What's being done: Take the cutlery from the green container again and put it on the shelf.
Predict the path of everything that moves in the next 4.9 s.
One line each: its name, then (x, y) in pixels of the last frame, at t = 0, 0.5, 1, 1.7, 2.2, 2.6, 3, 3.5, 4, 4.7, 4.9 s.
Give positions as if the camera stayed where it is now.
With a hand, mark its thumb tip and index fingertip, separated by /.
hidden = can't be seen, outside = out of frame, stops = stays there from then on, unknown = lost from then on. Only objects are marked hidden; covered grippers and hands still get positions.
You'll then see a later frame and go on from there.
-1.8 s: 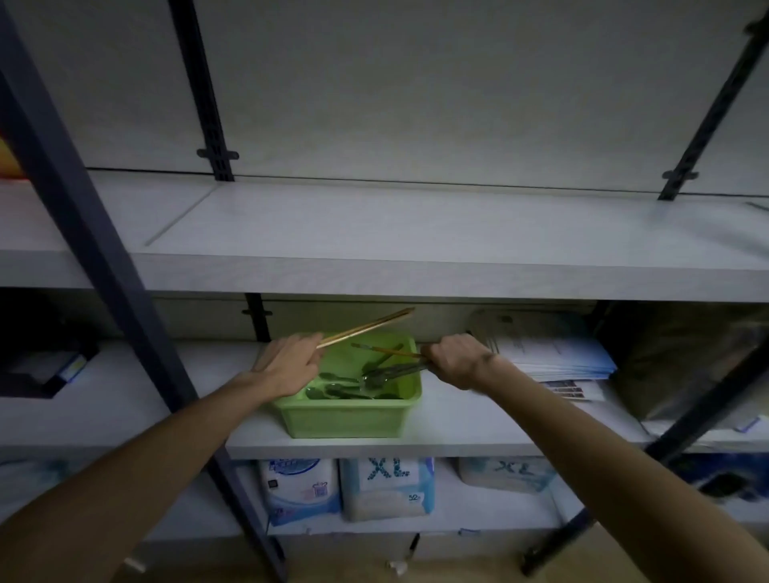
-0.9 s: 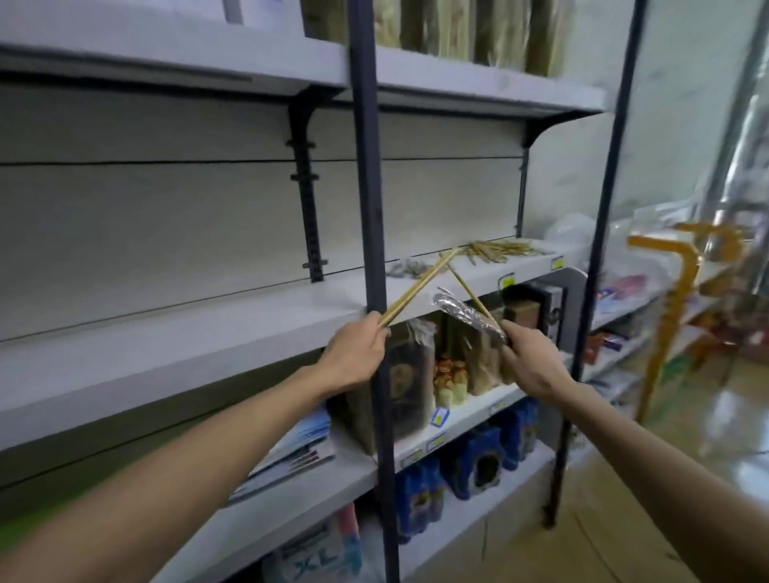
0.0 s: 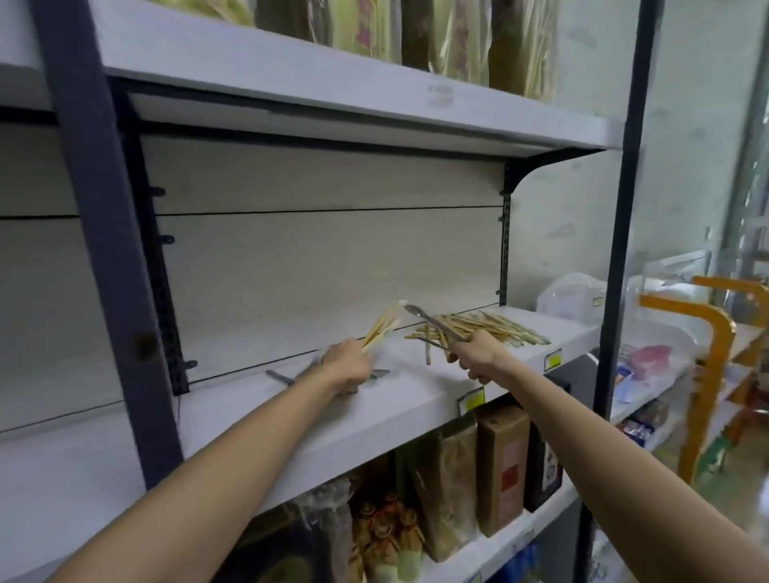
bunch of wrapped wooden chopsticks: (380, 328) (406, 328) (412, 341) (413, 339) (412, 341) (408, 344) (414, 338) (421, 330) stops
small bunch of metal spoons: (433, 323) (453, 307) (464, 300) (450, 307) (450, 311) (446, 323) (385, 338) (367, 364) hidden hidden hidden
left hand: (362, 362)/(366, 368) (430, 329)/(418, 342) (425, 341)/(415, 346) (430, 344)/(417, 349) (428, 346)/(414, 351) (429, 345)/(410, 340) (357, 343)/(342, 341) (371, 345)/(346, 339) (448, 348)/(451, 345) (449, 341)/(451, 343) (449, 341)/(451, 344)
right hand: (455, 345)/(453, 363) (468, 325)/(480, 328) (470, 311)/(481, 324) (474, 312)/(474, 321) (475, 312)/(474, 319) (471, 318)/(470, 319) (411, 334)/(411, 334) (422, 325)/(421, 323) (464, 338)/(472, 339) (466, 333)/(465, 325) (467, 330)/(462, 325)

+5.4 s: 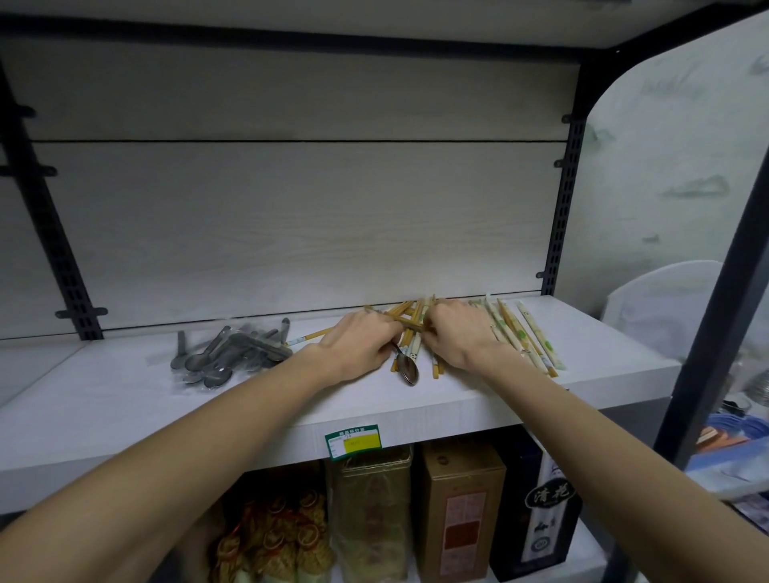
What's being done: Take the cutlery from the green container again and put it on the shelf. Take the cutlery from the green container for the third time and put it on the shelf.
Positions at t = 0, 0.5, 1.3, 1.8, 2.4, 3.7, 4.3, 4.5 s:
bunch of wrapped wooden chopsticks: (398, 311) (398, 311) (398, 311) (398, 311) (364, 339) hidden hidden hidden
wrapped wooden chopstick pair: (312, 335) (312, 335) hidden hidden (345, 329) hidden hidden hidden
large metal spoon: (406, 365) (399, 366) (253, 354) (258, 385) (260, 393) (260, 393) (260, 393) hidden
metal spoon: (406, 322) (407, 325) (288, 351) hidden hidden (291, 369) (291, 369) hidden
left hand: (385, 341)/(389, 342) (381, 339)/(387, 340) (248, 326)/(254, 323) (296, 341)/(291, 325) (315, 339)/(313, 343) (276, 321)/(277, 319) outside unknown
right hand: (424, 324)/(434, 321) (427, 322)/(429, 325) (284, 325)/(295, 344) (307, 332)/(311, 326) (375, 314)/(382, 308) (364, 331)/(367, 308) outside outside

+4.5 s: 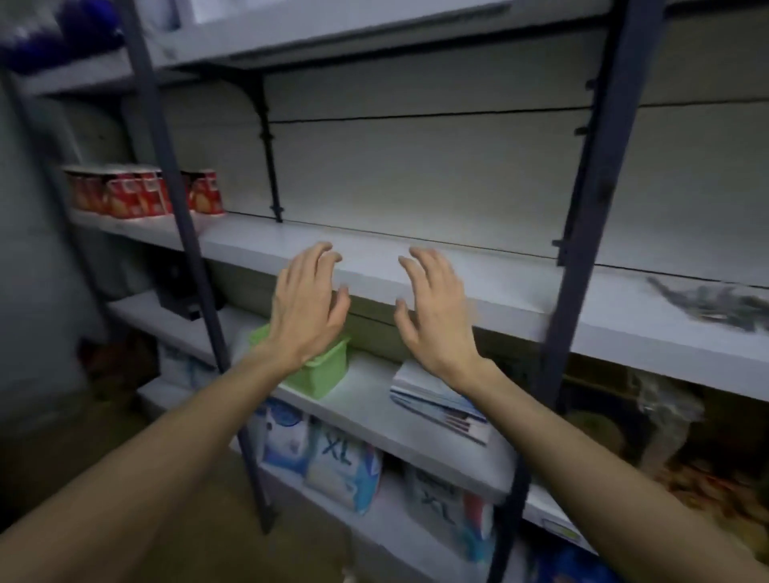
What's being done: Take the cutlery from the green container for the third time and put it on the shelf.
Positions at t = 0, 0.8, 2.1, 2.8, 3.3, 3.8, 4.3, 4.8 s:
bunch of plastic-wrapped spoons: hidden hidden hidden (308, 362) (304, 351) (303, 331) (300, 317) (291, 305)
bunch of long metal spoons: hidden hidden hidden (304, 374) (310, 367) (308, 353) (311, 336) (318, 334)
pale wrapped chopstick pair: hidden hidden hidden (304, 369) (303, 356) (302, 342) (301, 328) (302, 310)
left hand: (342, 289)/(337, 262) (269, 337)/(274, 328) (286, 357)/(299, 357) (286, 356)/(294, 356) (286, 340)/(296, 340) (286, 325)/(294, 322) (278, 311)/(289, 308) (273, 308)/(277, 310)
right hand: (403, 300)/(407, 262) (311, 350)/(308, 343) (301, 374)/(326, 368) (308, 374)/(327, 367) (312, 369)/(326, 368) (309, 363)/(319, 366) (310, 346)/(323, 347) (318, 345)/(327, 346)

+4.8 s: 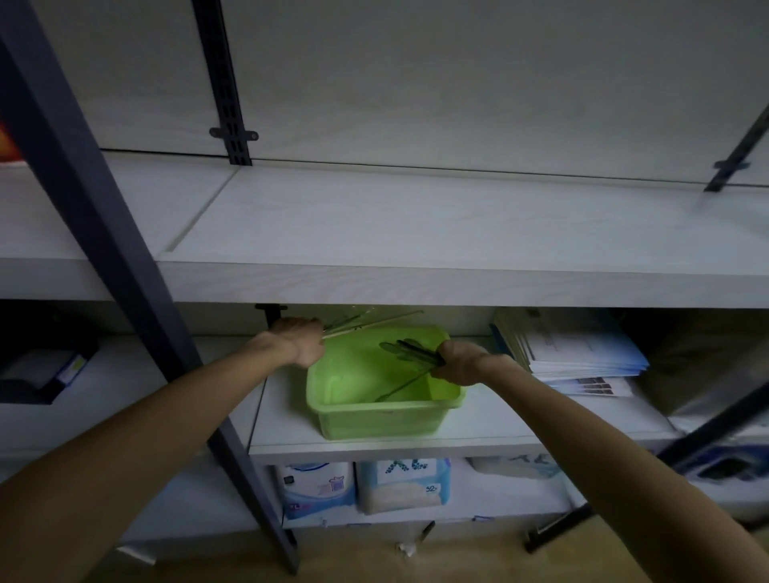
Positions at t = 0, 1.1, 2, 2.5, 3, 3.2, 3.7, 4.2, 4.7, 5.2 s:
bunch of plastic-wrapped spoons: (344, 322) outside outside outside outside outside outside outside outside outside
bunch of long metal spoons: (415, 353) outside outside outside outside outside outside outside outside outside
pale wrapped chopstick pair: (370, 325) outside outside outside outside outside outside outside outside outside
left hand: (316, 339)/(313, 336) outside outside outside outside outside outside outside outside outside
right hand: (433, 372)/(443, 368) outside outside outside outside outside outside outside outside outside

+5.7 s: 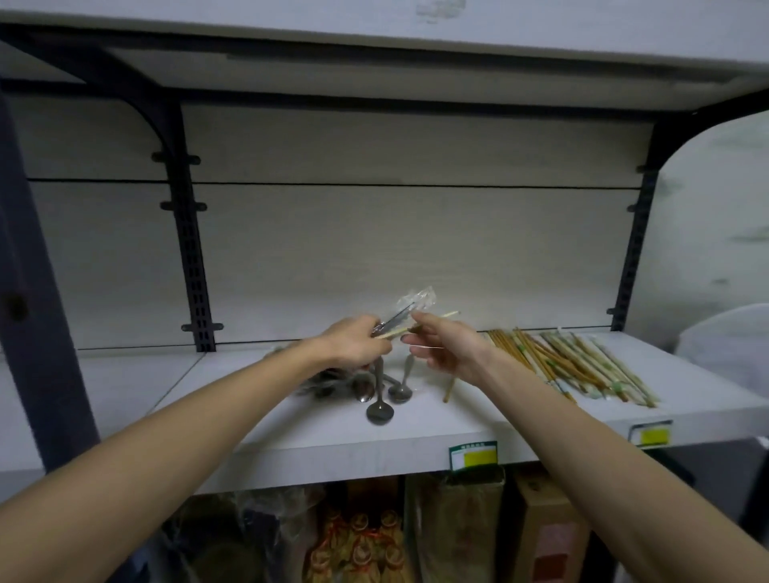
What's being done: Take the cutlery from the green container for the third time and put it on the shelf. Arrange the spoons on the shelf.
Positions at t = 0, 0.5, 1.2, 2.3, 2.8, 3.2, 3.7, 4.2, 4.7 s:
bunch of plastic-wrapped spoons: (400, 315) (434, 318) (455, 364) (390, 373) stops
bunch of long metal spoons: (330, 380) hidden hidden (318, 362) (271, 364) (243, 370) (247, 370) (278, 383) (245, 380)
pale wrapped chopstick pair: (419, 325) (495, 343) (496, 375) stops
small shiny metal spoon: hidden hidden hidden hidden hidden hidden (304, 350) (362, 314) (416, 349)
left hand: (386, 344)/(381, 346) (409, 342)/(400, 343) (395, 350)/(388, 349) (324, 371)/(318, 356) (306, 385)/(303, 359) (296, 397)/(297, 361) (293, 396)/(290, 365) (304, 382)/(317, 356) (390, 380)/(371, 382)
right hand: (410, 314)/(409, 331) (501, 337)/(499, 350) (433, 354)/(440, 362) (343, 360)/(353, 371) (314, 370)/(315, 369) (294, 389)/(303, 374) (311, 358)/(307, 355) (388, 314)/(381, 307) (432, 360)/(423, 348)

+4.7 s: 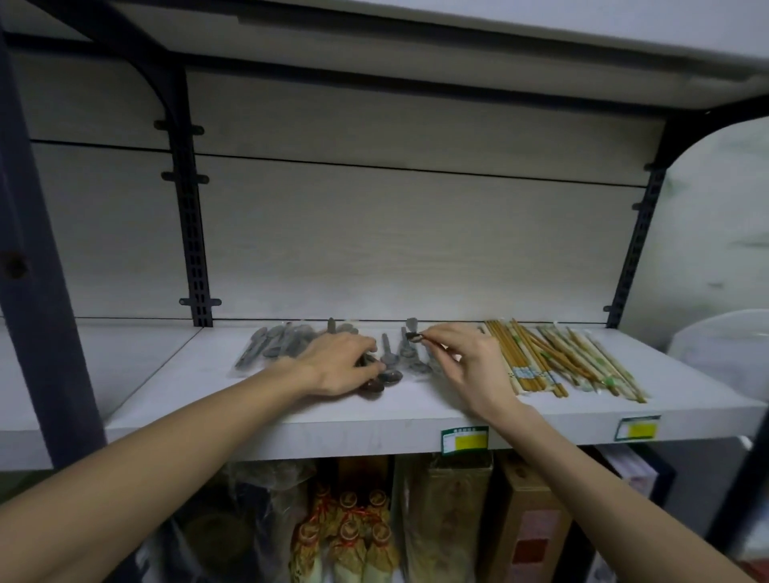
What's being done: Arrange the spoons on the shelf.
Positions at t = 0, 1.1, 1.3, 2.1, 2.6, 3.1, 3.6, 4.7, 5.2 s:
large metal spoon: (373, 386) (373, 386) (373, 386) (329, 391) (322, 388) (304, 387) (281, 382) (355, 377) (351, 378)
metal spoon: (389, 370) (389, 370) (389, 370) (389, 370) (389, 370) (342, 377) (368, 359) (375, 364) (375, 364)
small shiny metal spoon: (413, 333) (374, 348) (374, 352) (368, 361) (368, 361) (370, 361) (372, 362) stops
left hand: (386, 362)/(367, 365) (349, 357)/(339, 355) (348, 358)/(350, 348) (331, 345)/(316, 344) (318, 352)/(297, 348) (309, 342)/(292, 352) (287, 333)/(277, 341) (367, 345)/(355, 337) (358, 357)/(362, 344)
right hand: (429, 344)/(421, 333) (385, 351)/(376, 349) (384, 356)/(376, 356) (385, 370)/(368, 360) (394, 357)/(389, 342) (347, 360)/(347, 359) (349, 372)/(351, 358) (404, 352)/(401, 347) (455, 336)/(452, 327)

